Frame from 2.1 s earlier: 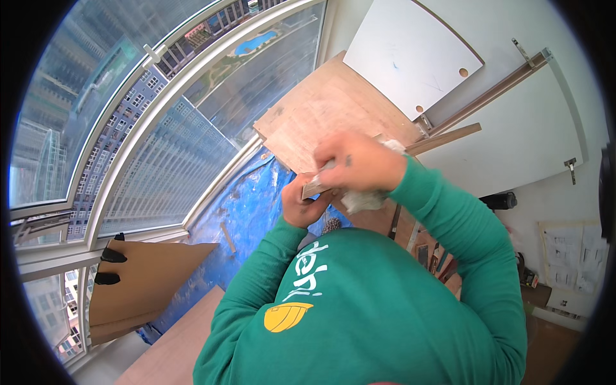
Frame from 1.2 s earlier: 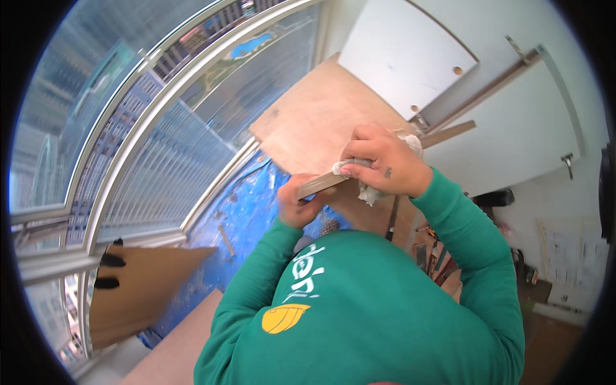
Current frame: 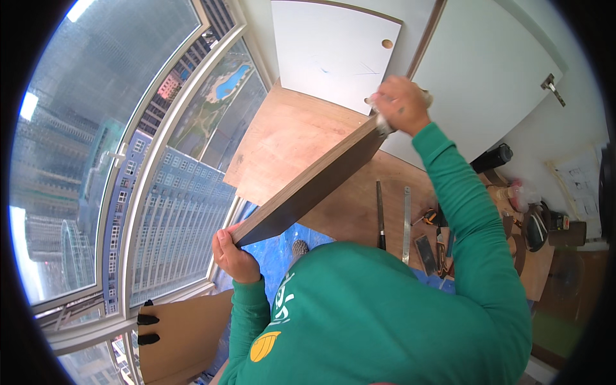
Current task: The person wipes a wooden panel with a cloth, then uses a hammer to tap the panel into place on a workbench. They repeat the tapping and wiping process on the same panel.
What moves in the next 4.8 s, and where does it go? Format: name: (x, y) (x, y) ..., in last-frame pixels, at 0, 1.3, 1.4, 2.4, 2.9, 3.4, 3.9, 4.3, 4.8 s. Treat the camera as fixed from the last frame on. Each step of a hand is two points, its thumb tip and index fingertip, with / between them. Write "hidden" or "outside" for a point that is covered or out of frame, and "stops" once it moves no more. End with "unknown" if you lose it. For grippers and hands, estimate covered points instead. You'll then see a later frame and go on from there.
dark brown wooden panel: (313, 188) (312, 174) (312, 171) (307, 170) (306, 171) (305, 172) (300, 175) (302, 175) (304, 183)
crumpled off-white cloth: (393, 112) (401, 102) (400, 102) (394, 101) (379, 111) (380, 109) (351, 129) (356, 128) (363, 129)
left hand: (215, 234)/(237, 228) (202, 215)/(224, 212) (201, 209)/(221, 208) (200, 198)/(215, 204) (201, 198)/(216, 205) (201, 199)/(216, 206) (202, 200)/(217, 205) (203, 201)/(218, 208) (206, 209)/(224, 212)
right hand: (375, 97)/(380, 97) (402, 99)/(389, 89) (400, 98)/(388, 88) (389, 95)/(377, 89) (369, 105)/(362, 100) (369, 103)/(363, 99) (340, 124)/(331, 119) (344, 124)/(343, 120) (344, 139)/(345, 136)

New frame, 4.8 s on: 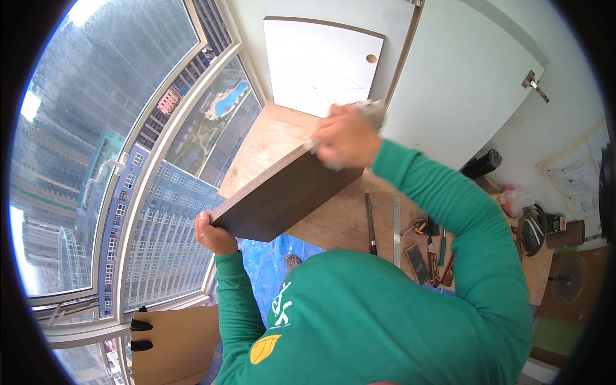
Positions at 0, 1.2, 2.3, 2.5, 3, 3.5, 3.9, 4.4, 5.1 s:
dark brown wooden panel: (291, 193) (292, 201) (287, 204) (287, 204) (286, 204) (297, 199) (300, 198) (300, 198) (287, 204)
crumpled off-white cloth: (345, 140) (383, 136) (367, 143) stops
left hand: (199, 215)/(215, 219) (236, 229)/(228, 227) (229, 246)/(228, 233) (225, 243)/(227, 232) (219, 239)/(225, 227) (259, 241)/(259, 239) (267, 249)/(265, 257) (261, 254)/(242, 240) (222, 231)/(218, 209)
right hand: (326, 150)/(329, 147) (394, 112)/(391, 104) (364, 121)/(366, 117) stops

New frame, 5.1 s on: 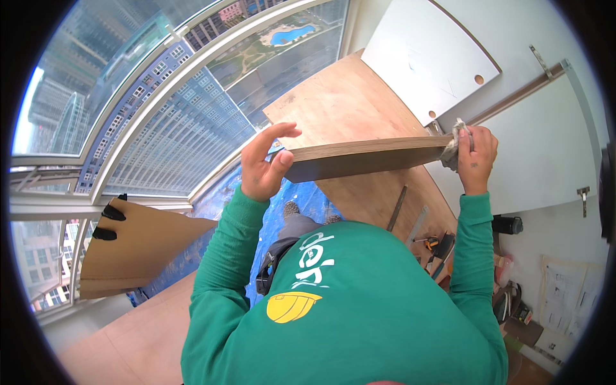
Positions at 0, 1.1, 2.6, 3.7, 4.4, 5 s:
dark brown wooden panel: (366, 160) (388, 158) (380, 166) (410, 133) (386, 125) (377, 127)
crumpled off-white cloth: (452, 149) (442, 152) (449, 141) (447, 160) (484, 135) (457, 130)
left hand: (292, 152)/(290, 125) (345, 162)/(391, 134) (340, 150)/(390, 128) (340, 127)/(335, 113) (306, 147)/(302, 147) (313, 131)/(311, 125)
right hand: (463, 131)/(465, 129) (480, 154)/(480, 145) (468, 137)/(484, 139) (473, 156)/(458, 151) (499, 111)/(493, 124) (465, 109)/(464, 121)

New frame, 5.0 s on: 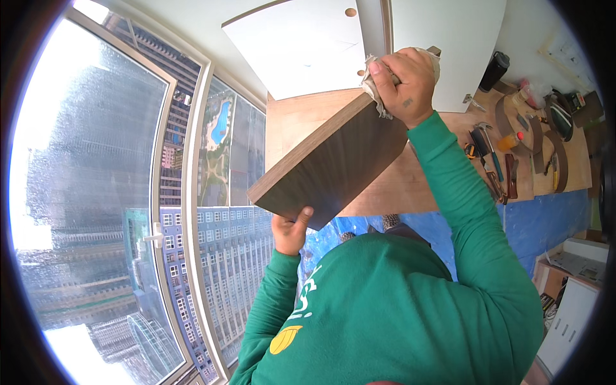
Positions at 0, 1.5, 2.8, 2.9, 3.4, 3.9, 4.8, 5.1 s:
dark brown wooden panel: (337, 159) (340, 171) (329, 146) (330, 149) (336, 148) (333, 148) (367, 134) (363, 136)
crumpled off-white cloth: (383, 89) (390, 91) (383, 136) (381, 120) (397, 128) (392, 140) (398, 153) (397, 138)
left hand: (307, 207)/(301, 201) (305, 164)/(286, 166) (268, 161)/(253, 168) (270, 165)/(255, 173) (277, 168)/(263, 174) (280, 168)/(262, 179) (349, 95)/(344, 69) (346, 97)/(340, 72)
right hand: (368, 67)/(379, 73) (324, 107)/(341, 105) (388, 117)/(382, 117) (383, 94)/(374, 96) (388, 99)/(381, 103) (391, 118)/(381, 120) (393, 133)/(392, 129) (389, 116)/(387, 111)

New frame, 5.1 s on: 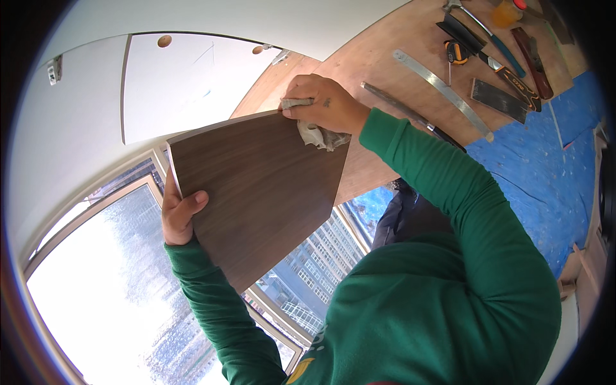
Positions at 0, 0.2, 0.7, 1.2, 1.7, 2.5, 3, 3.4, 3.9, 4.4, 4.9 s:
dark brown wooden panel: (260, 193) (258, 194) (258, 194) (260, 191) (259, 193) (264, 205) (267, 205) (269, 217) (264, 213) stops
crumpled off-white cloth: (320, 132) (293, 140) (275, 144) (309, 119) (306, 133) (293, 146) (315, 144) (245, 164) (290, 158) (276, 171) (281, 197)
left hand: (201, 198)/(189, 148) (206, 199)/(193, 152) (208, 199)/(196, 152) (206, 199)/(197, 150) (207, 199)/(198, 149) (217, 201)/(204, 153) (219, 202)/(207, 153) (223, 204)/(213, 154) (225, 201)/(215, 151) (235, 201)/(225, 154) (244, 204)/(233, 158)
right hand: (289, 115)/(286, 107) (256, 123)/(254, 116) (249, 124)/(251, 117) (281, 91)/(276, 81) (274, 118)/(273, 112) (258, 127)/(260, 119) (278, 122)/(281, 117) (201, 155)/(201, 141) (278, 129)/(276, 118) (254, 109)/(253, 112) (251, 149)/(229, 140)

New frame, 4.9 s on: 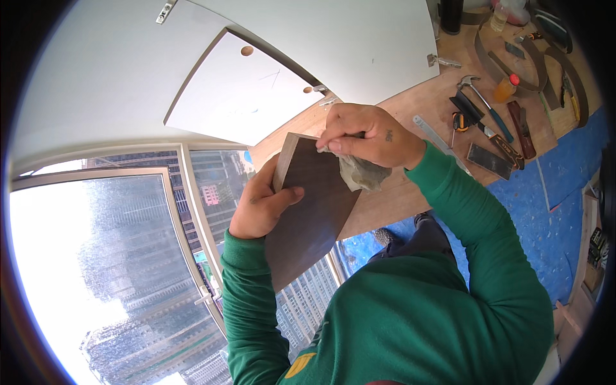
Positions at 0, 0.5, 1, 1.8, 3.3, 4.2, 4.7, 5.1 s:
dark brown wooden panel: (308, 207) (305, 210) (305, 210) (318, 198) (303, 213) (305, 219) (263, 247) (272, 230)
crumpled off-white cloth: (360, 168) (336, 182) (347, 183) (423, 159) (474, 73) stops
long metal file with black handle: (416, 152) (416, 152) (416, 152) (416, 152) (416, 152) (408, 178) (410, 173) (409, 172)
left hand: (298, 191)/(295, 158) (299, 194)/(294, 157) (300, 195)/(297, 157) (293, 189)/(292, 153) (289, 179)/(279, 162) (295, 243)/(288, 235) (213, 259)/(219, 254) (219, 256)/(222, 250)
right hand: (326, 148)/(310, 138) (304, 152)/(292, 134) (315, 148)/(298, 137) (410, 129)/(414, 132) (442, 162)/(444, 164) (444, 194)/(445, 184) stops

